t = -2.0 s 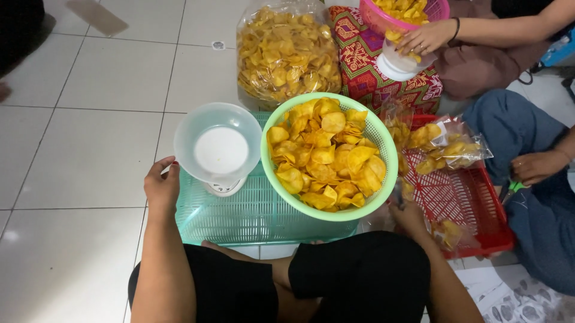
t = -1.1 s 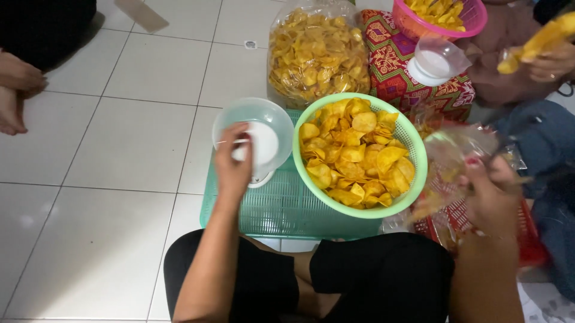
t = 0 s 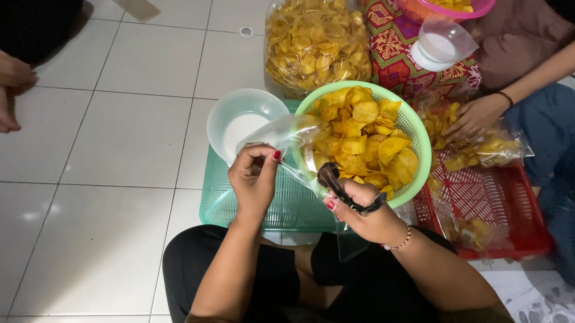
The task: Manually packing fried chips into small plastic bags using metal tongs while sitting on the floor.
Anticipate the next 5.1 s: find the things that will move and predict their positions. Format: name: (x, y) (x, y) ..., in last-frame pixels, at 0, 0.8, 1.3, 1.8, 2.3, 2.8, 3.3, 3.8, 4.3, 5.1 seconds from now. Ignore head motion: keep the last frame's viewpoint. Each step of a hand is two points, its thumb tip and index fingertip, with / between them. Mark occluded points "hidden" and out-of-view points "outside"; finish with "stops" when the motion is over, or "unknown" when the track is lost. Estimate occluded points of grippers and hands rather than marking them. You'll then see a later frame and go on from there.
metal tongs: (349, 193) (369, 220) (388, 223) (378, 213) (435, 162) (559, 163) (504, 158) (465, 154) (366, 134) (346, 203)
small clear plastic bag: (287, 144) (299, 226) (307, 239) (311, 242) (338, 241) (305, 214) (295, 215) (301, 212) (317, 198) (317, 207)
small clear plastic bag: (346, 224) (302, 162) (341, 189) (357, 159) (439, 121) (497, 178) hidden hidden hidden hidden
left hand: (278, 152)/(275, 154) (298, 197)/(308, 168) (311, 204)/(314, 159) (323, 206)/(317, 157) (338, 209)/(342, 208) (302, 178)/(309, 172) (291, 171)/(297, 169) (291, 174)/(289, 154) (318, 174)/(322, 165) (314, 192)/(310, 192)
right hand: (329, 202)/(329, 204) (330, 201)/(340, 181) (351, 183)/(366, 170) (379, 164)/(386, 165) (472, 134)/(456, 142) (508, 189)/(519, 194) (408, 171)/(418, 162) (447, 174)/(448, 176) (347, 156)/(346, 141) (328, 190)/(330, 177)

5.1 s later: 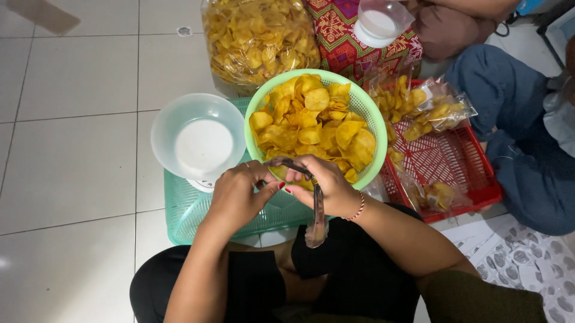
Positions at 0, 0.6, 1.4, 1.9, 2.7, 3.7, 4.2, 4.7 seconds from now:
metal tongs: (307, 193) (305, 185) (315, 188) (310, 180) (312, 153) (319, 151) (331, 194) (297, 227)
small clear plastic bag: (280, 202) (281, 199) (286, 194) (281, 194) (284, 189) (279, 174) (249, 135) (225, 163)
left hand: (275, 187)/(271, 188) (280, 184)/(269, 186) (279, 191)/(281, 184) (279, 184)/(269, 187) (282, 170)/(287, 172) (273, 158)/(274, 163) (266, 154)/(241, 129) (247, 161)/(236, 136)
right hand: (288, 183)/(287, 170) (290, 181)/(288, 173) (292, 176)/(293, 167) (290, 178)/(288, 168) (291, 186)/(289, 172) (299, 180)/(296, 180) (298, 173)/(287, 149) (283, 189)/(280, 191)

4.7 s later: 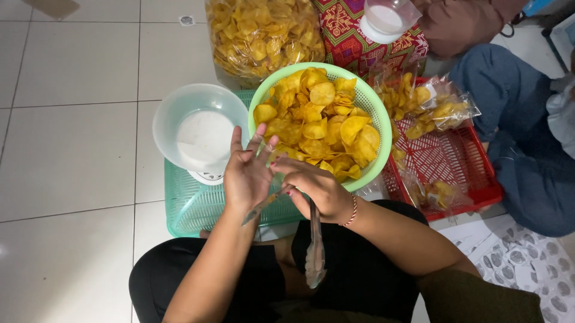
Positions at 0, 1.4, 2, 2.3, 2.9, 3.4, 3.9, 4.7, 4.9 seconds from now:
metal tongs: (301, 224) (283, 229) (309, 225) (333, 201) (335, 150) (346, 182) (337, 186) (341, 183) (351, 157)
small clear plastic bag: (229, 157) (243, 158) (233, 158) (229, 158) (207, 136) (236, 145) (240, 151) (231, 146) (237, 147)
left hand: (251, 155)/(240, 129) (241, 155)/(241, 133) (234, 150)/(234, 131) (227, 149)/(230, 125) (232, 152)/(218, 110) (258, 157)/(244, 121) (238, 142)/(238, 118) (241, 154)/(234, 120) (231, 148)/(231, 118)
right hand: (288, 185)/(285, 187) (279, 182)/(263, 172) (289, 193)/(275, 191) (300, 191)/(291, 191) (310, 179)/(306, 177) (300, 206)/(296, 199) (290, 203)/(279, 194) (298, 199)/(296, 195) (320, 171)/(307, 152)

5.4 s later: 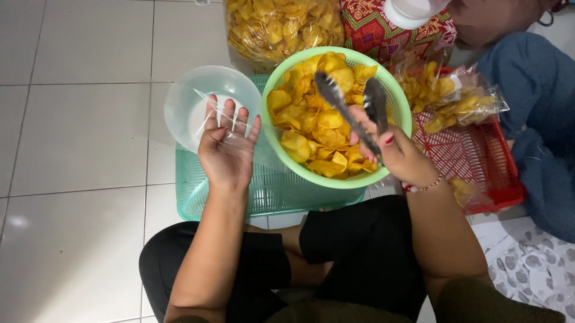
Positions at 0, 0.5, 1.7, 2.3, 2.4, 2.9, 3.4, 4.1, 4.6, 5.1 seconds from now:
metal tongs: (359, 117) (324, 158) (305, 159) (300, 161) (298, 168) (303, 161) (326, 151) (369, 134) (349, 140) (325, 150)
small clear plastic bag: (216, 121) (211, 123) (271, 112) (272, 105) (273, 110) (218, 129) (229, 134) (211, 124) (198, 129) (180, 143)
left hand: (224, 132)/(214, 95) (242, 136)/(226, 97) (250, 138)/(263, 92) (232, 137)/(275, 94) (229, 142)/(267, 92) (244, 133)/(233, 92) (230, 130)/(229, 95) (229, 131)/(221, 90) (224, 133)/(205, 92) (245, 140)/(204, 100)
right hand: (391, 128)/(350, 112) (351, 159)/(326, 155) (317, 163)/(312, 175) (317, 169)/(310, 173) (311, 175)/(306, 180) (319, 164)/(313, 178) (347, 160)/(334, 159) (373, 146)/(382, 141) (358, 154)/(354, 143) (333, 165)/(333, 159)

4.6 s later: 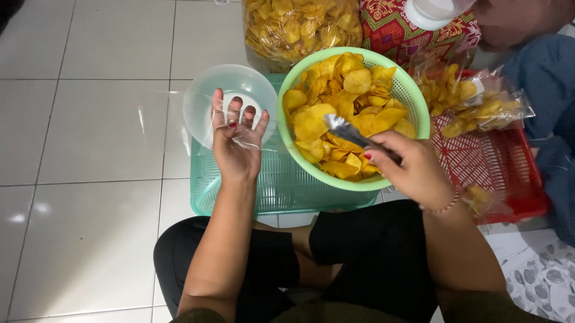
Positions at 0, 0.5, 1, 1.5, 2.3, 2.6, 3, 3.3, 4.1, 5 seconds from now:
metal tongs: (361, 140) (337, 149) (332, 149) (319, 156) (320, 149) (309, 150) (312, 142) (325, 144) (350, 137) (342, 144)
small clear plastic bag: (211, 126) (193, 139) (189, 144) (229, 129) (252, 116) (246, 113) (259, 120) (241, 119) (280, 129) (270, 127)
left hand: (237, 130)/(219, 89) (257, 138)/(217, 97) (269, 142)/(225, 99) (290, 147)/(266, 105) (285, 128)/(318, 125) (272, 124)/(287, 101) (287, 129)/(303, 108) (246, 114)/(252, 95) (285, 122)/(295, 134) (273, 120)/(274, 119)
right hand: (371, 154)/(366, 143) (344, 165)/(345, 158) (347, 164)/(341, 164) (333, 170)/(329, 168) (330, 166)/(324, 163) (333, 170)/(318, 150) (334, 166)/(321, 149) (343, 167)/(330, 144) (335, 169)/(343, 130) (327, 174)/(335, 134)

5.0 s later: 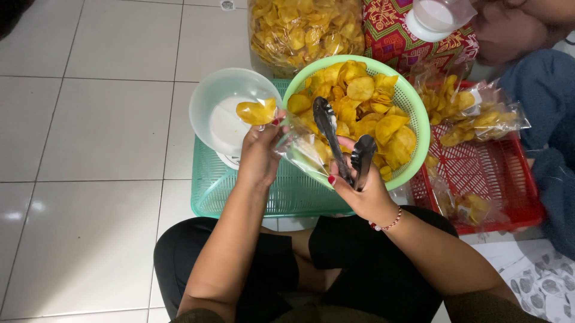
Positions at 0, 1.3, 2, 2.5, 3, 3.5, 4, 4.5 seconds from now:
metal tongs: (344, 148) (357, 132) (355, 137) (367, 128) (361, 136) (371, 137) (364, 142) (347, 152)
small clear plastic bag: (274, 130) (253, 144) (247, 142) (245, 143) (246, 142) (231, 139) (217, 132) (226, 132)
left hand: (277, 124)/(277, 123) (190, 116)/(222, 112) (185, 118)/(214, 111) (184, 119)/(212, 111) (185, 119)/(211, 112) (171, 120)/(196, 109) (156, 130)/(163, 113) (174, 136)/(171, 113)
right hand: (329, 177)/(337, 138) (359, 150)/(364, 130) (363, 152)/(361, 139) (371, 146)/(380, 125) (367, 154)/(379, 138) (381, 152)/(382, 145) (371, 159)/(369, 147) (355, 166)/(355, 156)

